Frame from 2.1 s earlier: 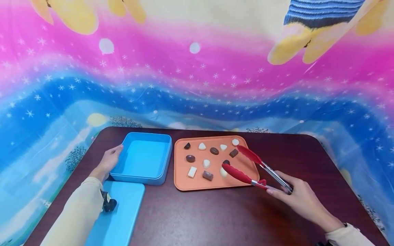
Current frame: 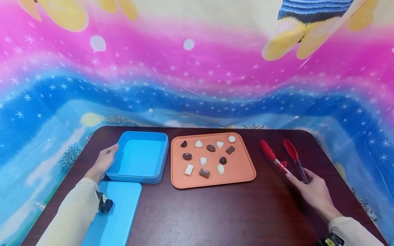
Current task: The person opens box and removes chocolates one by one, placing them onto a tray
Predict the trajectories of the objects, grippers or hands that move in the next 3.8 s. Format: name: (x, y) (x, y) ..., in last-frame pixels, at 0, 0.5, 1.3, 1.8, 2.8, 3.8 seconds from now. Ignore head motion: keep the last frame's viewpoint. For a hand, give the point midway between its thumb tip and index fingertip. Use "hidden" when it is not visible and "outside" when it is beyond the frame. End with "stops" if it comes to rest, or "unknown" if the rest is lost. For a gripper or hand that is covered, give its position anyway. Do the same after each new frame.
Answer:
red-tipped metal tongs: (291, 167) (292, 172) (291, 176) stops
left hand: (118, 144) (117, 144) (118, 144) (117, 144) (117, 143) (108, 130)
right hand: (297, 172) (302, 179) (301, 183) (299, 182) (300, 184) (294, 163)

